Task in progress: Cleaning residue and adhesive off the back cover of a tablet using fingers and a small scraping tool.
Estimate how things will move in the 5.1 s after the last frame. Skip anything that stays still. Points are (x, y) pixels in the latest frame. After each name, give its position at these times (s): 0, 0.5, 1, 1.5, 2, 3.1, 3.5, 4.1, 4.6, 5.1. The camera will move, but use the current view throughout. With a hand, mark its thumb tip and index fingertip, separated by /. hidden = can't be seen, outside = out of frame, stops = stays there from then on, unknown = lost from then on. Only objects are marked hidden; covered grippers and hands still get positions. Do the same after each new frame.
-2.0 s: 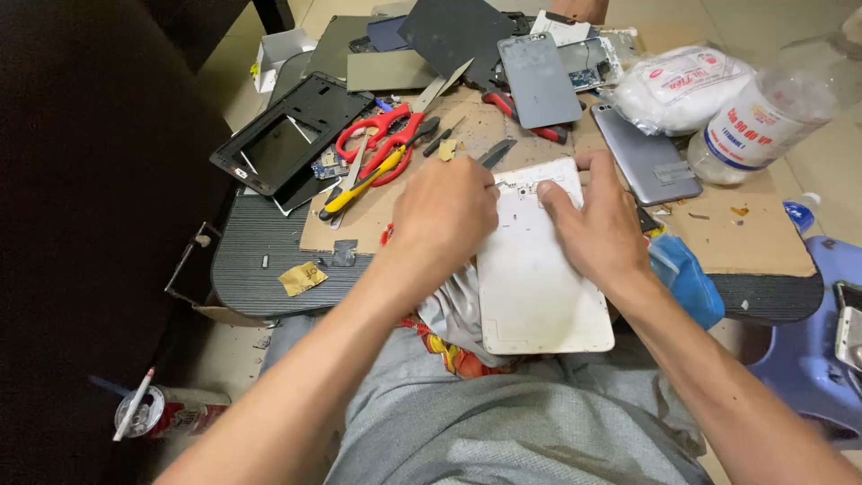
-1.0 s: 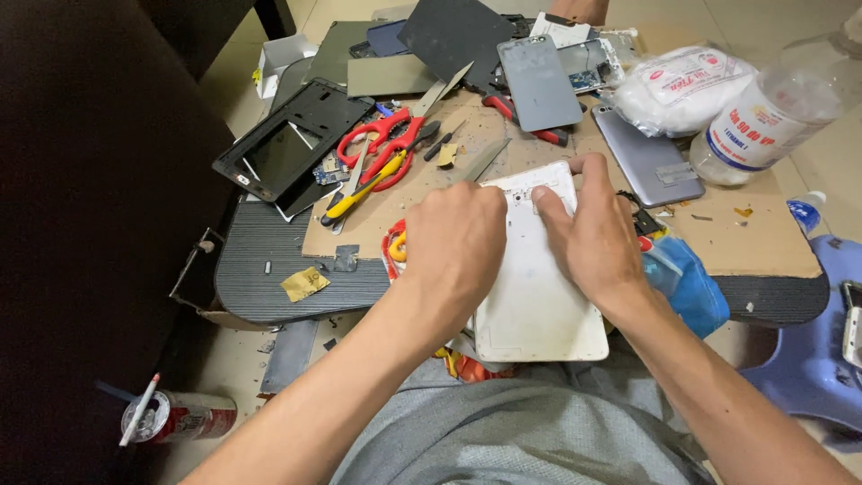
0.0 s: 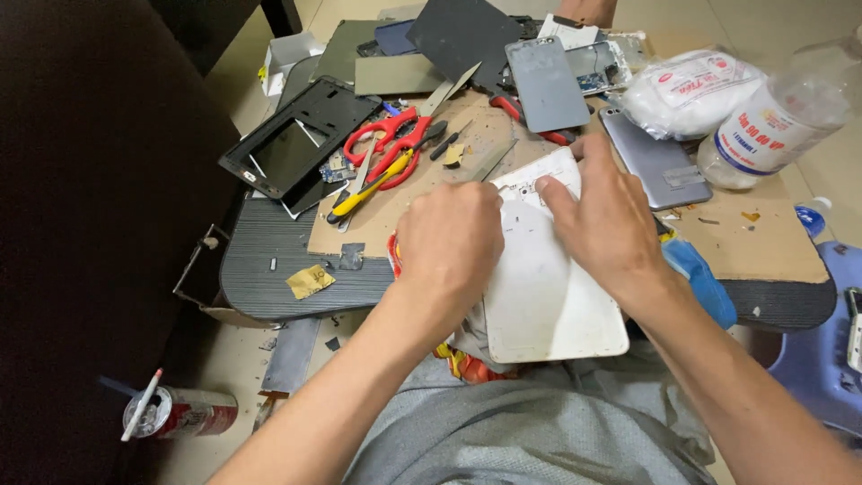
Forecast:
white tablet back cover: (552, 259) (546, 263) (549, 263) (548, 263) (545, 265) stops
small metal scraping tool: (502, 190) (495, 196) (481, 196) (490, 195) (498, 198) hidden hidden hidden hidden hidden
right hand: (544, 178)/(571, 152) (545, 192)/(571, 172) (548, 188)/(571, 170) (549, 191)/(579, 171) (546, 194)/(574, 171) (545, 196)/(566, 174) (544, 194)/(565, 173) (550, 192)/(572, 170) (545, 193)/(570, 173) (544, 196)/(567, 176)

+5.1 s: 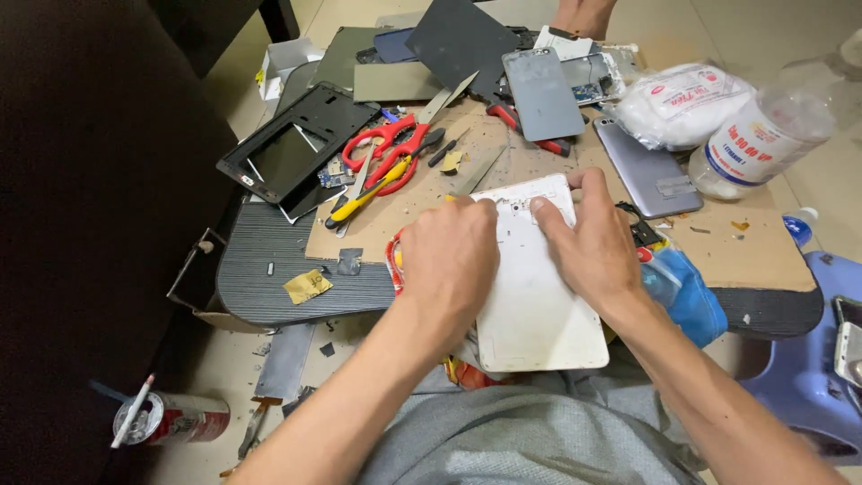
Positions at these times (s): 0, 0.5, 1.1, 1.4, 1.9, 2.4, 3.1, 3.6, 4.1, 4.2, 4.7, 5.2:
left hand: (479, 219)/(479, 225) (461, 211)/(458, 220) (460, 216)/(458, 218) (462, 223)/(465, 223) (481, 216)/(481, 217) (471, 211)/(468, 219) (473, 211)/(467, 219) (459, 206)/(457, 211) (466, 201)/(459, 204) (467, 206)/(457, 207) (472, 206)/(463, 207) (462, 211)/(461, 211)

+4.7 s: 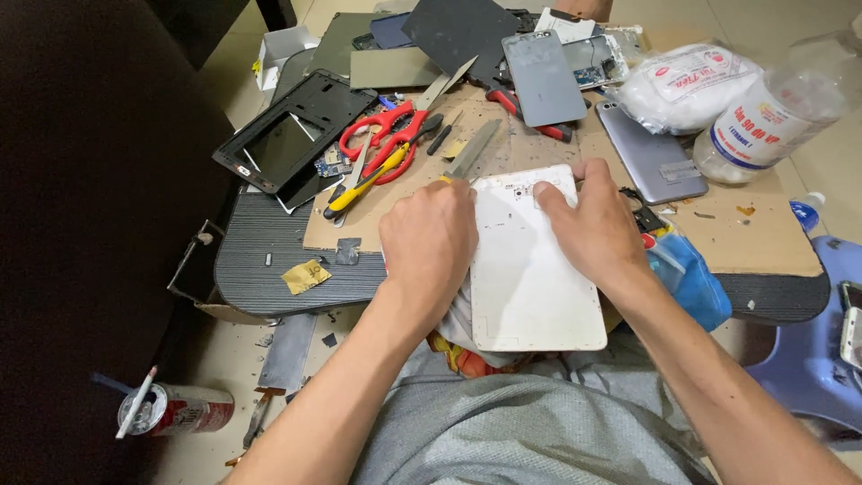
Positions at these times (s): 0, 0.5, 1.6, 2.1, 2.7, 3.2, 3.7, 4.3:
white tablet back cover: (535, 259) (530, 256) (528, 258) (593, 234) (584, 132) (627, 107) stops
left hand: (468, 197)/(459, 198) (458, 203)/(457, 202) (448, 204)/(452, 206) (478, 155)/(453, 167) (472, 164)/(471, 164) (483, 214)/(481, 204) (519, 221)/(513, 220) (510, 227)/(514, 231)
right hand: (546, 185)/(576, 176) (541, 184)/(574, 175) (543, 186)/(578, 175) (580, 150)/(591, 150) (576, 200)/(561, 142) (593, 179)/(601, 170) (591, 179)/(602, 190) (584, 181)/(597, 197)

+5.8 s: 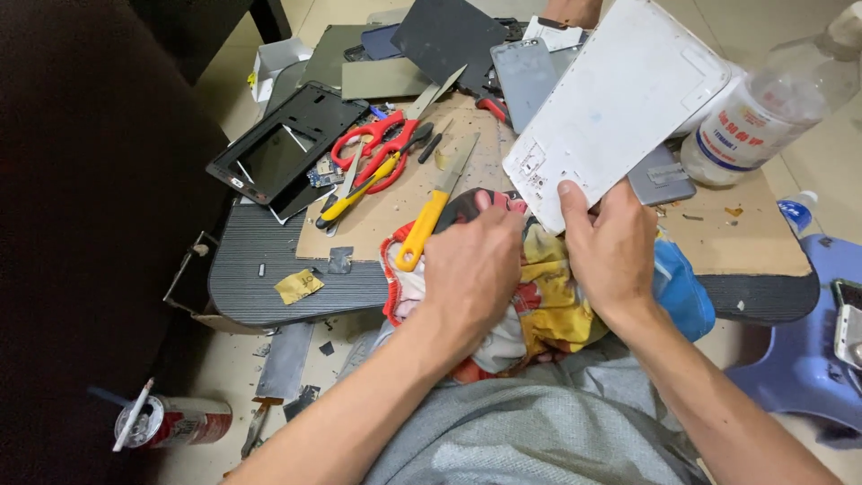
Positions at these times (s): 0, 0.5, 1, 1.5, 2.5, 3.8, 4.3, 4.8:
left hand: (501, 236)/(508, 233) (502, 232)/(506, 235) (502, 222)/(504, 240) (507, 216)/(510, 230) (507, 219)/(506, 232) (505, 224)/(504, 236) stops

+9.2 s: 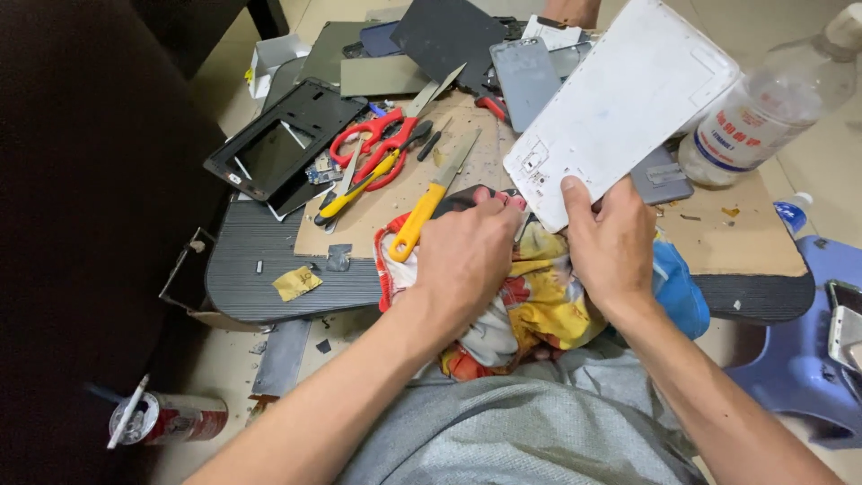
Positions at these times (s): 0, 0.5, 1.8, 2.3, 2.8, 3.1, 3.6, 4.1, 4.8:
white tablet back cover: (620, 112) (620, 112) (623, 114) (621, 119) (622, 120) (614, 138) (610, 142) stops
left hand: (496, 215)/(504, 228) (498, 209)/(505, 223) (497, 212)/(505, 222) (501, 213)/(505, 221) (504, 206)/(508, 220) (512, 205)/(512, 216) (512, 205)/(514, 215) (509, 205)/(514, 215) (502, 211)/(509, 216)
right hand: (572, 182)/(587, 200) (571, 181)/(587, 200) (576, 179)/(586, 194) (576, 179)/(586, 197) (581, 177)/(591, 188) (587, 173)/(603, 181) (585, 176)/(602, 180) (581, 175)/(597, 179) (580, 176)/(595, 179)

